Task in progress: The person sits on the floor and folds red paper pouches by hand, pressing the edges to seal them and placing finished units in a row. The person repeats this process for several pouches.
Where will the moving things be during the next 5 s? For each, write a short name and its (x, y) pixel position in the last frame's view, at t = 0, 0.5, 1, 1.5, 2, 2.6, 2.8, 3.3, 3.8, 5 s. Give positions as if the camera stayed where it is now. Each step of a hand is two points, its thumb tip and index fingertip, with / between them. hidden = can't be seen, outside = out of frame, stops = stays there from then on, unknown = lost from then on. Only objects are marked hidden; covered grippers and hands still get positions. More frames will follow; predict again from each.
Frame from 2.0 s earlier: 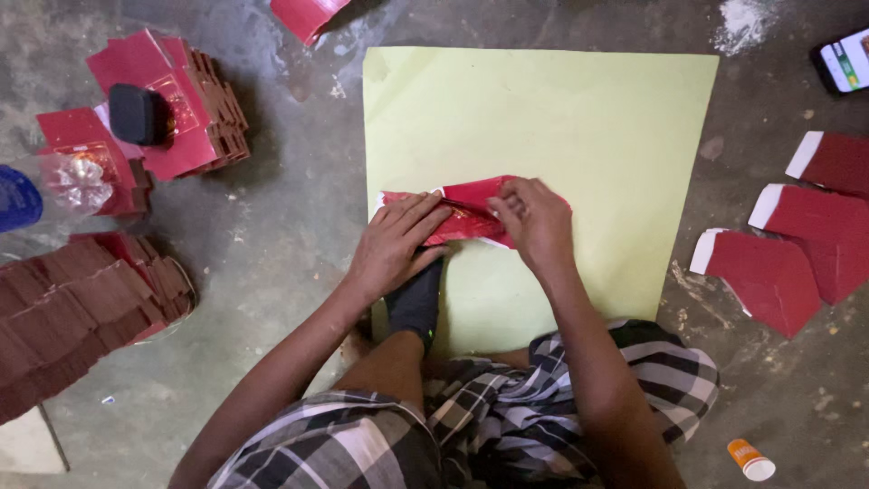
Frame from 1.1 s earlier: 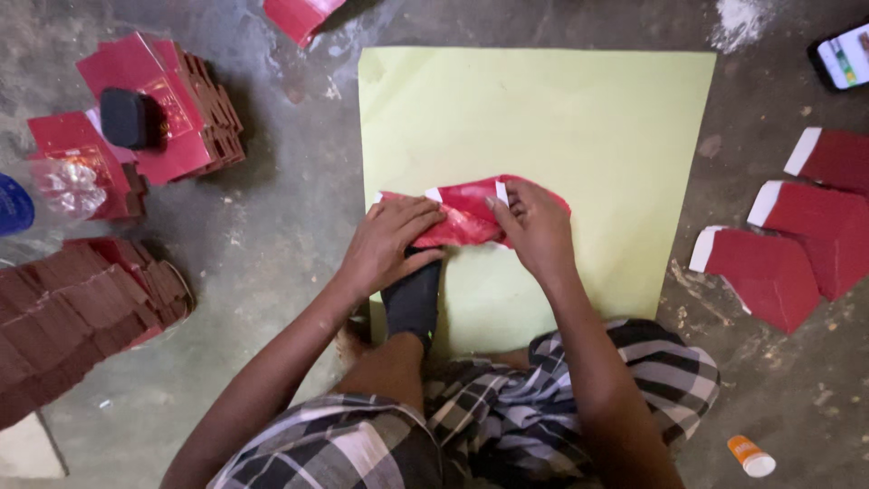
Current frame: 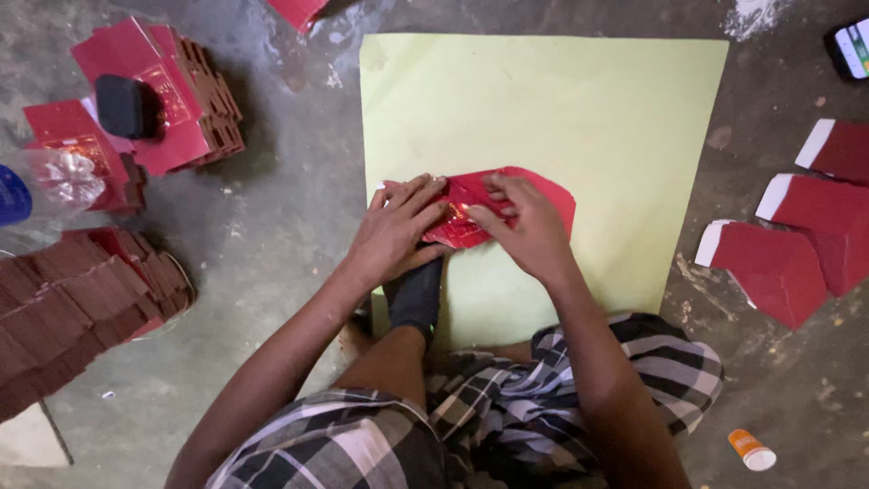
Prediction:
left hand: (440, 248)/(440, 204) (442, 251)/(444, 199) (434, 239)/(443, 196) (441, 188)/(438, 172) (439, 204)/(450, 170) (440, 240)/(450, 198) (436, 240)/(444, 203) (441, 243)/(450, 201) (441, 248)/(445, 209) (428, 237)/(442, 199)
right hand: (474, 208)/(488, 178) (498, 187)/(512, 171) (488, 191)/(501, 170) (503, 200)/(500, 176) (509, 204)/(503, 189) (486, 207)/(491, 185) (492, 192)/(493, 179) (485, 193)/(490, 174) (472, 211)/(483, 182) (481, 194)/(493, 174)

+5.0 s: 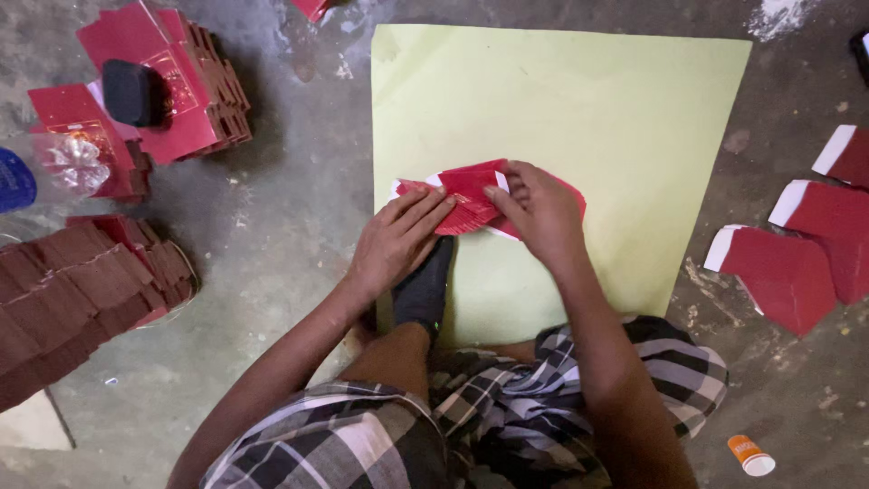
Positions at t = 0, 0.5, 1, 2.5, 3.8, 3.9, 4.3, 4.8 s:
stack of red paper pouches: (481, 198) (481, 199) (481, 200) (478, 172) (478, 180) (469, 180) (473, 188) (473, 187)
left hand: (436, 237)/(451, 200) (432, 238)/(446, 203) (432, 237)/(447, 197) (429, 209)/(444, 169) (426, 208)/(440, 180) (420, 208)/(436, 182) (415, 219)/(435, 187) (414, 223)/(436, 189)
right hand: (491, 195)/(503, 175) (496, 193)/(511, 174) (493, 192)/(503, 178) (476, 163)/(486, 140) (489, 160)/(497, 139) (483, 165)/(495, 139) (485, 170)/(499, 153) (480, 177)/(489, 160)

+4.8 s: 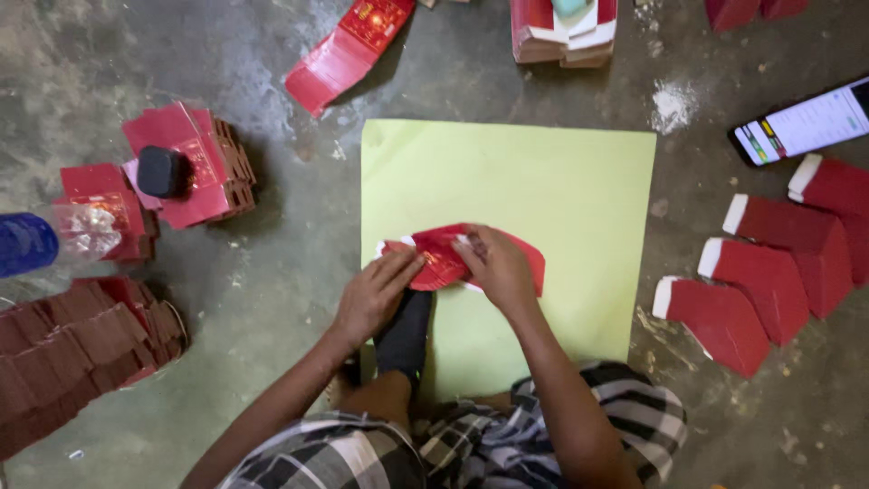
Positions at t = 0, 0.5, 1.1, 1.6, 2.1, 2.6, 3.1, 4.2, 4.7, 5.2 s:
left hand: (403, 289)/(423, 259) (405, 283)/(426, 256) (406, 284)/(423, 256) (408, 285)/(422, 256) (405, 286)/(417, 256) (404, 285)/(414, 255) (402, 282)/(411, 253) (398, 278)/(408, 246) stops
right hand: (459, 249)/(467, 236) (457, 253)/(468, 239) (453, 250)/(462, 231) (453, 247)/(462, 235) (445, 251)/(455, 234) (446, 251)/(456, 231) (439, 245)/(448, 228) (441, 239)/(446, 221) (443, 239)/(449, 221) (435, 246)/(445, 226)

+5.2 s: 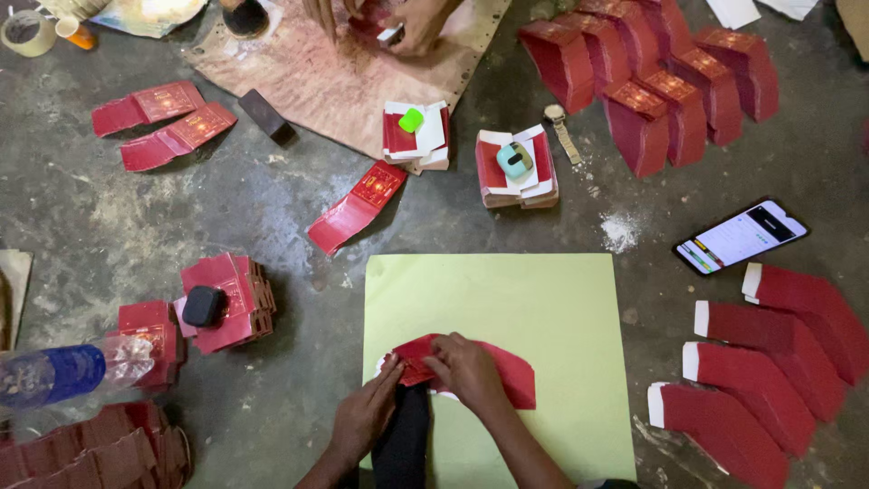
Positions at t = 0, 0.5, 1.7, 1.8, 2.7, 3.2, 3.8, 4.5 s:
stack of red paper pouches: (432, 364) (429, 353) (427, 364) (427, 362) (431, 374) (433, 370) (448, 366) (443, 381)
left hand: (396, 396)/(401, 367) (391, 385)/(395, 355) (390, 387)/(393, 363) (390, 387)/(392, 360) (396, 372)/(388, 343) (387, 379)/(388, 359) (398, 376)/(392, 342) (416, 368)/(402, 338)
right hand: (424, 364)/(432, 345) (422, 347)/(428, 331) (411, 351)/(419, 334) (416, 349)/(420, 332) (422, 348)/(417, 339) (421, 351)/(416, 345) (418, 362)/(412, 342) (448, 328)/(445, 333)

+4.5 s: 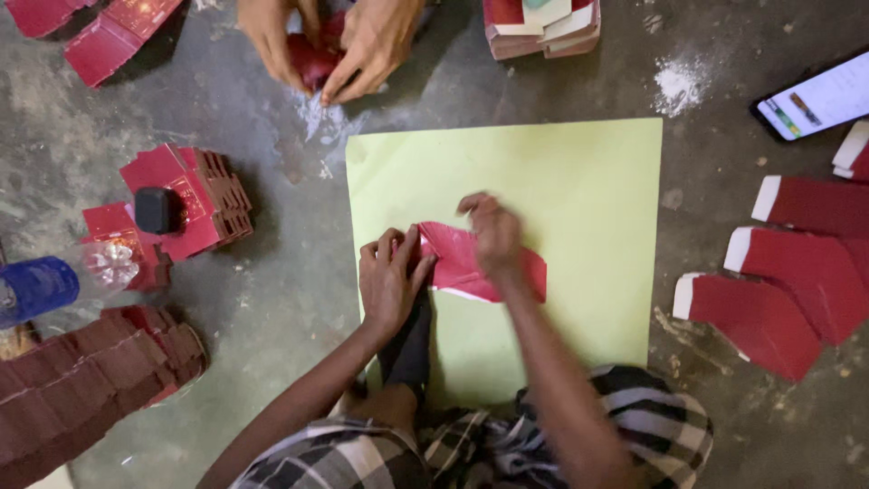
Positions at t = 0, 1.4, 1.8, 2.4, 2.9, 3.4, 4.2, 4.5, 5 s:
stack of red paper pouches: (462, 264) (471, 253) (469, 260) (493, 281) (493, 263) (488, 274) (483, 297) (479, 290) (464, 271)
left hand: (432, 251)/(414, 219) (456, 272)/(459, 238) (455, 282)/(453, 232) (501, 296)/(486, 273) (470, 264)/(486, 227) (492, 286)/(473, 266) (473, 304)/(482, 294) (464, 300)/(474, 290) (450, 309)/(457, 257)
right hand: (467, 206)/(464, 211) (501, 295)/(557, 254) (520, 272)/(527, 220) (535, 223)/(511, 248) (495, 280)/(533, 228) (515, 228)/(495, 243) (515, 293)/(555, 250) (524, 291)/(544, 252) (461, 319)/(495, 262)

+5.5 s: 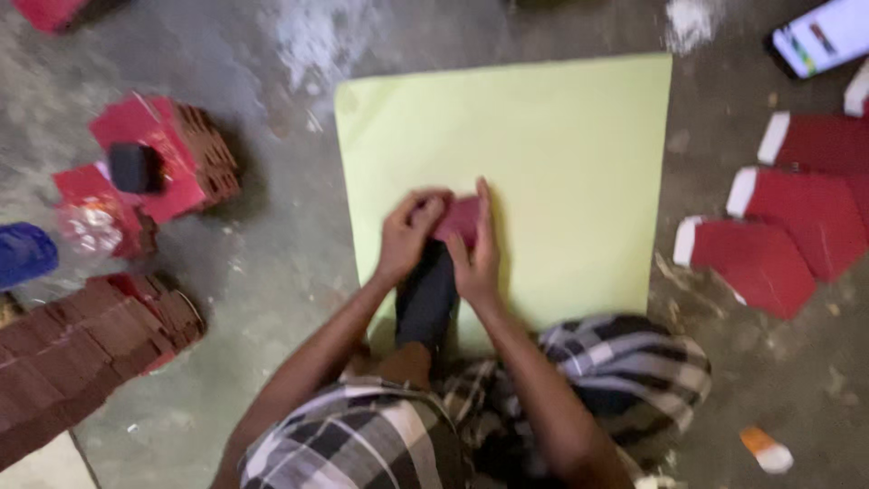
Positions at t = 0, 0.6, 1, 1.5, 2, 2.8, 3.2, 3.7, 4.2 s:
stack of red paper pouches: (456, 221) (455, 229) (440, 220) (453, 227) (488, 235) (450, 223) (484, 245) (449, 211) (455, 239)
left hand: (435, 219)/(442, 211) (433, 216)/(445, 216) (428, 224)/(435, 219) (449, 255)/(441, 216) (484, 254)/(471, 229) (467, 222)/(460, 214) (480, 255)/(471, 227) (439, 229)/(435, 199) (429, 214)/(439, 219)
right hand: (467, 242)/(507, 200) (470, 253)/(502, 206) (442, 263)/(475, 203) (503, 247)/(481, 189) (544, 191)/(516, 207) (470, 184)/(480, 145) (532, 190)/(505, 209) (453, 291)/(484, 238) (506, 263)/(520, 211)

